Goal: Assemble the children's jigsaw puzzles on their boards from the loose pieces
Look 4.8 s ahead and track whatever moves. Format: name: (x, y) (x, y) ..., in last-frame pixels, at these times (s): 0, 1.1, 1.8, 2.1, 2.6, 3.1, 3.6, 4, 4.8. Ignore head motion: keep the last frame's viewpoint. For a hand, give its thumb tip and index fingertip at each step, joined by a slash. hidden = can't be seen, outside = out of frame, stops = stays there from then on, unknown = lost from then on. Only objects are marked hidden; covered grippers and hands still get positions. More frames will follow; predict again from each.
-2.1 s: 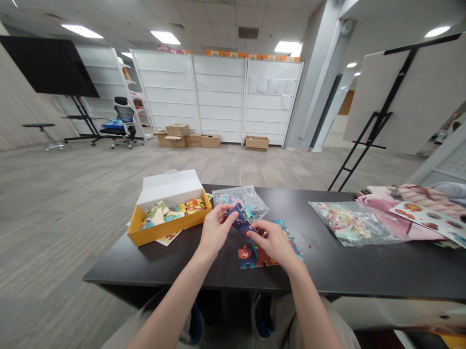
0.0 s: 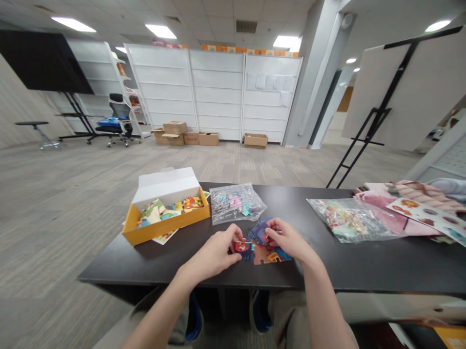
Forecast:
stack of purple-blue puzzle pieces: (259, 233) (273, 229) (271, 250) (270, 228) (263, 221) (240, 212) (253, 229) (256, 232) (251, 226)
left hand: (240, 256)/(241, 243) (258, 241)/(252, 231) (254, 228)/(251, 222) (256, 226)/(255, 220) (259, 221)/(256, 218) (244, 211)/(239, 205) (254, 226)/(250, 218) (256, 230)/(254, 218) (232, 218)/(235, 206)
right hand: (262, 231)/(266, 231) (276, 224)/(279, 223) (270, 244)/(273, 241) (273, 223)/(274, 222) (267, 216)/(270, 214) (262, 240)/(261, 231) (270, 224)/(271, 227) (263, 223)/(261, 224) (257, 222)/(258, 222)

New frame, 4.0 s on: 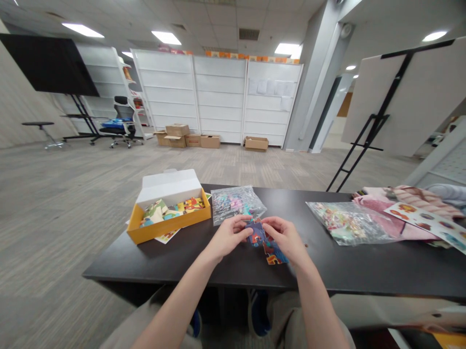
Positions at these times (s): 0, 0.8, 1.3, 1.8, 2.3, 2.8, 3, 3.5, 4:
stack of purple-blue puzzle pieces: (256, 233) (252, 227) (241, 205) hidden hidden hidden hidden hidden hidden
left hand: (256, 231)/(254, 220) (232, 219)/(236, 208) (231, 223)/(237, 202) (231, 226)/(240, 218) (265, 250)/(262, 231) (259, 249)/(265, 230) (258, 246)/(262, 231) (261, 257)/(268, 241) (256, 252)/(268, 241)
right hand: (262, 224)/(261, 225) (257, 223)/(258, 223) (237, 207)/(240, 198) (277, 218)/(275, 216) (266, 242)/(260, 227) (268, 240)/(263, 221) (268, 239)/(262, 222) (267, 233)/(266, 221) (274, 223)/(273, 222)

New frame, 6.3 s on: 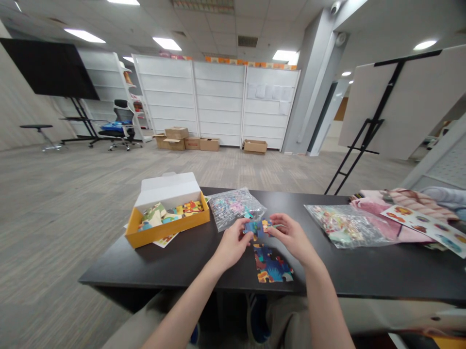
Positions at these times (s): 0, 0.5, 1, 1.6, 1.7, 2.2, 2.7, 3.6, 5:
assembled blue puzzle section: (273, 264) (273, 264) (273, 264) (273, 264) (273, 264) (272, 259) (262, 249) (270, 253) (272, 245)
small bunch of blue puzzle pieces: (252, 230) (251, 225) (253, 222) (245, 214) hidden hidden hidden hidden hidden
left hand: (252, 233)/(252, 221) (254, 229)/(248, 215) (233, 230)/(236, 220) (234, 231)/(239, 215) (238, 230)/(243, 221) (265, 265)/(260, 246) (254, 242)/(249, 237) (258, 237)/(257, 229) (247, 228)/(243, 221)
right hand: (268, 228)/(270, 222) (258, 226)/(257, 225) (258, 221)/(255, 223) (249, 223)/(248, 210) (258, 224)/(255, 218) (276, 257)/(273, 243) (268, 264)/(263, 246) (260, 229)/(258, 233) (276, 249)/(272, 242)

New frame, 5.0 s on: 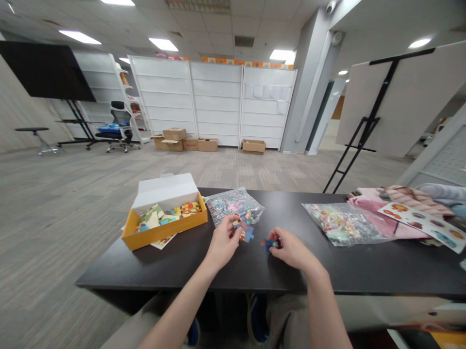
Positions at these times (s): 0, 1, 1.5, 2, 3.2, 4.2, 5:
clear bag of blue puzzle pieces: (234, 207) (234, 207) (234, 207) (234, 207) (235, 204) (255, 214) (258, 218)
assembled blue puzzle section: (270, 244) (269, 242) (253, 233) (249, 230) hidden hidden hidden
left hand: (245, 227)/(241, 221) (245, 225)/(242, 222) (254, 231)/(249, 223) (241, 227)/(240, 221) (241, 227)/(241, 206) (250, 237)/(250, 222) (261, 251)/(258, 228)
right hand: (275, 248)/(270, 241) (270, 236)/(274, 235) (255, 232)/(261, 232) (254, 229)/(251, 226) (252, 221)/(252, 215) (274, 213)/(278, 210) (275, 201)/(279, 206)

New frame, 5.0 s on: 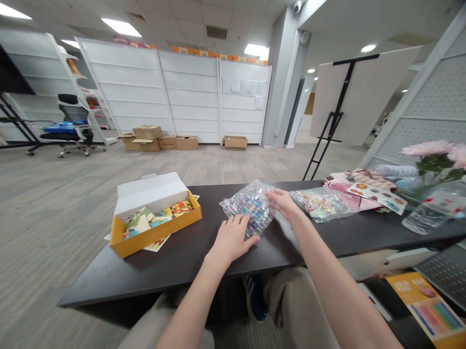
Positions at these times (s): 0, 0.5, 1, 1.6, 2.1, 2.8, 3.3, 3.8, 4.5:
clear bag of blue puzzle pieces: (251, 207) (315, 195) (320, 198) (335, 196) stops
left hand: (257, 236)/(251, 217) (255, 236)/(250, 216) (256, 237)/(254, 218) (243, 230)/(242, 217) (173, 224)/(172, 215) (191, 212)/(190, 207) (166, 218)/(184, 210) (160, 224)/(169, 219) (254, 220)/(249, 216)
right hand: (264, 191)/(268, 195) (319, 168)/(318, 171) (297, 206)/(292, 198) (306, 203)/(306, 200) (258, 192)/(259, 193) (245, 204)/(245, 205) (246, 204)/(245, 205) (245, 208)/(244, 208) (257, 200)/(256, 208)

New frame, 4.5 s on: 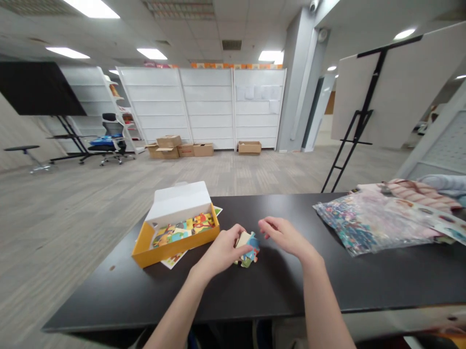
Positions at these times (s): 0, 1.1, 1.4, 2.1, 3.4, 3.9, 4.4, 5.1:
cream and sky-blue puzzle piece: (248, 243) (259, 244) (266, 236) (290, 237) stops
green and cream puzzle piece: hidden hidden (246, 251) (235, 253) (227, 259) (227, 259) (227, 259) hidden
cream, blue and red puzzle piece: hidden hidden (265, 255) (255, 250) (276, 241) (276, 241) hidden hidden
handful of green and cream puzzle pieces: hidden hidden hidden hidden (183, 234) (179, 213) (244, 233) (250, 276)
left hand: (256, 248)/(250, 241) (254, 256)/(253, 246) (251, 252)/(252, 248) (238, 266)/(238, 249) (180, 239)/(184, 232) (187, 212)/(185, 208) (247, 228)/(243, 227) (249, 275)/(255, 262)
right hand: (260, 222)/(260, 231) (263, 240)/(268, 240) (273, 232)/(276, 232) (258, 255)/(257, 243) (282, 238)/(275, 233) (279, 236)/(276, 234) (247, 236)/(245, 232) (260, 232)/(258, 229)

